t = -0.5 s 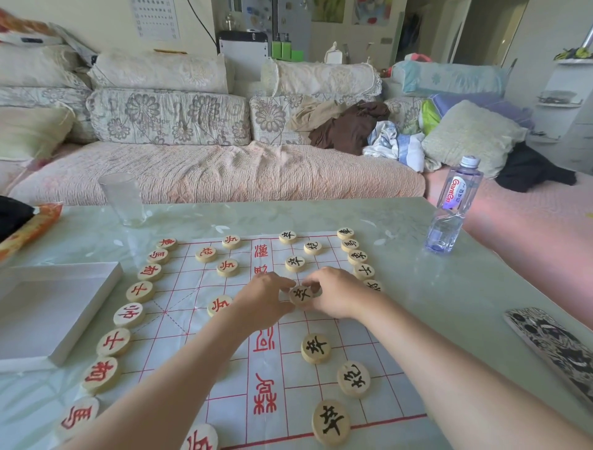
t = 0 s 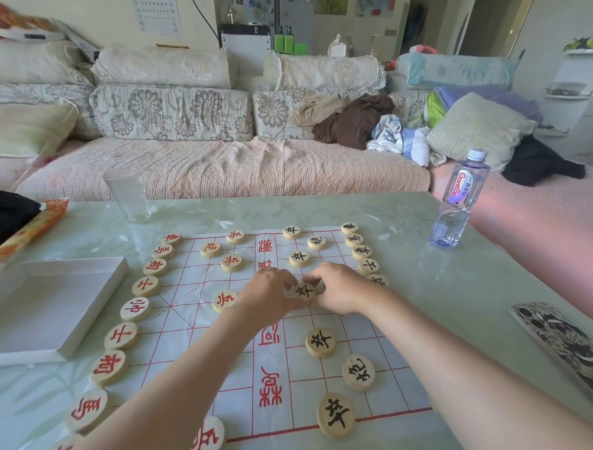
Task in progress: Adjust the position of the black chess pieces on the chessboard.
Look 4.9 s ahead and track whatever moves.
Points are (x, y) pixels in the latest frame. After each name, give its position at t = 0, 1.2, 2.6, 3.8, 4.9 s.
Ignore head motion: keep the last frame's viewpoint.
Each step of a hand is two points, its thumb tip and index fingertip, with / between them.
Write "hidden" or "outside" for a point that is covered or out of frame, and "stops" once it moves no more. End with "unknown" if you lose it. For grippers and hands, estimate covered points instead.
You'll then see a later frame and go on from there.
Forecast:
round black chariot chess piece: hidden hidden hidden (451, 417) (455, 401)
left hand: (305, 298)/(297, 280) (320, 357)/(312, 326) (329, 433)/(324, 387) (353, 379)/(355, 360) (450, 406)/(444, 379)
right hand: (305, 298)/(302, 288) (323, 354)/(317, 335) (336, 439)/(331, 406) (353, 387)/(346, 361) (465, 431)/(467, 386)

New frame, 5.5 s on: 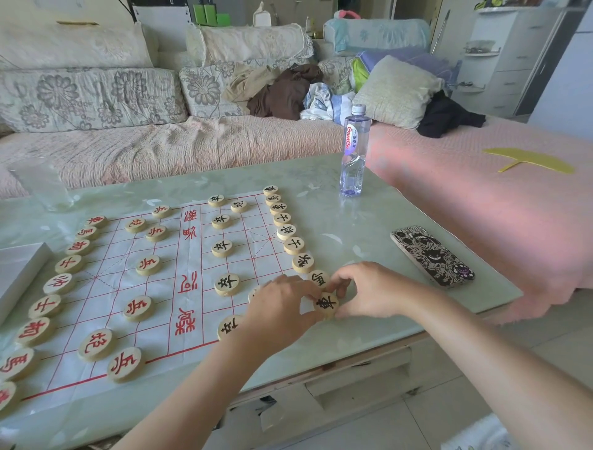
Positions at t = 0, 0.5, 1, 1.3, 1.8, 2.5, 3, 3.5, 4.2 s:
left hand: (325, 309)/(324, 292) (309, 285)/(316, 278) (306, 285)/(311, 265) (308, 284)/(308, 268) (307, 291)/(311, 278) (321, 311)/(318, 292) (319, 316)/(318, 289) (287, 263)/(294, 251) (297, 264)/(297, 251)
right hand: (333, 317)/(324, 291) (337, 279)/(309, 272) (328, 279)/(317, 266) (320, 282)/(315, 266) (324, 296)/(331, 279) (334, 309)/(327, 285) (329, 315)/(328, 290) (323, 258)/(326, 255) (304, 261)/(304, 250)

